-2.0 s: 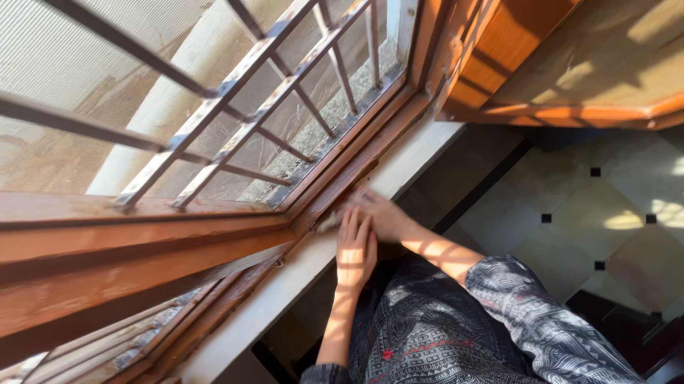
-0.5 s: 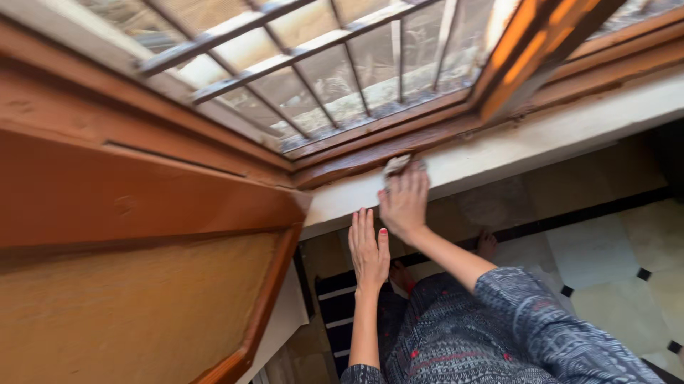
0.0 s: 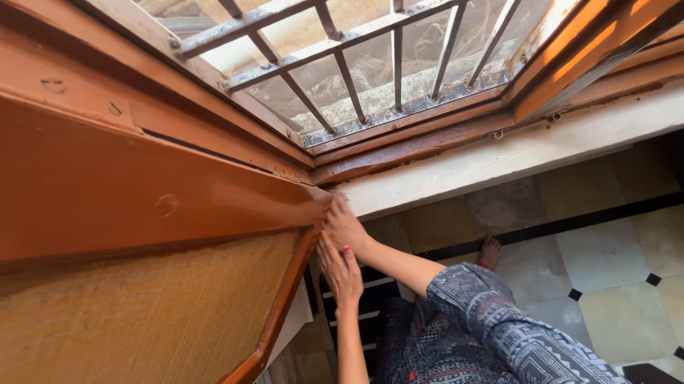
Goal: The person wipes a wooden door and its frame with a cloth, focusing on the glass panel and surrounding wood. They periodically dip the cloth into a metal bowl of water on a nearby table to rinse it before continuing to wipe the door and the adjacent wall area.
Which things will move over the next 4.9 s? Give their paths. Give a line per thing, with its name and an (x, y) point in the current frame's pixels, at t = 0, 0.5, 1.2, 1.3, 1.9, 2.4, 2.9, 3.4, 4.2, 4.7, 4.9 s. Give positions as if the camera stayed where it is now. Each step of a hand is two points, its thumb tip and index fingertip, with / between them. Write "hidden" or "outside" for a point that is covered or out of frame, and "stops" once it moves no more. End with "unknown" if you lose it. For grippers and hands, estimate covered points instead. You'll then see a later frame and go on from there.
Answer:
beige patterned cleaning cloth: (336, 201) (343, 205) (541, 139) (560, 138) (432, 173) (350, 207) (378, 205) (557, 162) (579, 142) outside (662, 107)
left hand: (347, 247)/(323, 231) (379, 233)/(352, 215) (566, 190)/(552, 151) (587, 187)/(574, 148) (447, 206)/(426, 182) (338, 238)/(321, 226) (406, 238)/(383, 216) (495, 226)/(498, 201) (564, 200)/(575, 166) (610, 187)/(615, 152) (603, 188)/(592, 158)
right hand: (327, 231)/(331, 219) (369, 226)/(345, 214) (550, 171)/(545, 147) (561, 170)/(561, 147) (421, 205)/(421, 178) (331, 242)/(327, 225) (398, 220)/(376, 209) (570, 175)/(557, 163) (598, 151)/(583, 129) outside outside

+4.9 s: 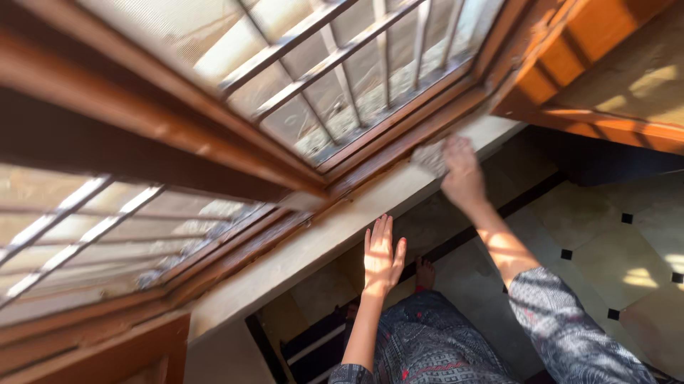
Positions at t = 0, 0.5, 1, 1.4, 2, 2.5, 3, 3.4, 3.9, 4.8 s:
beige patterned cleaning cloth: (433, 158) (275, 270) (229, 316) (321, 325) outside outside outside outside outside outside
left hand: (403, 240)/(388, 217) (278, 319)/(272, 306) (225, 362)/(246, 341) (296, 322)/(315, 314) outside outside outside outside outside outside
right hand: (455, 170)/(446, 145) (285, 285)/(267, 258) (211, 348)/(193, 341) (326, 342)/(314, 309) outside outside outside outside outside outside

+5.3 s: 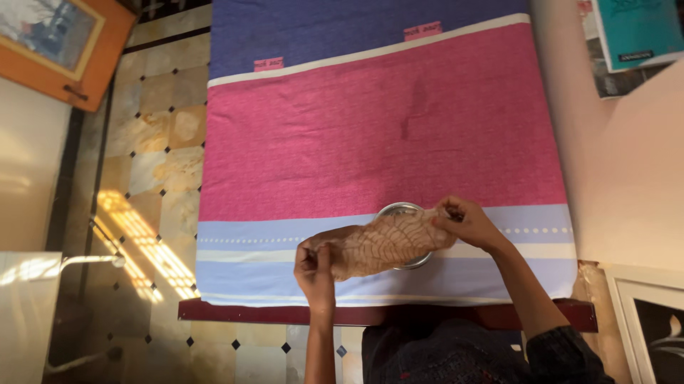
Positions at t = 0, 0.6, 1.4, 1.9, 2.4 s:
beige patterned cleaning cloth: (379, 242) (407, 230) (396, 223) (400, 234) (405, 246)
left hand: (323, 245)/(325, 242) (384, 242)/(381, 236) (390, 245)/(385, 238) (393, 247)/(393, 238) (400, 249)/(400, 246)
right hand: (435, 224)/(439, 220) (420, 240)/(419, 214) (405, 239)/(406, 229) (407, 236)/(409, 227) (410, 244)/(412, 238)

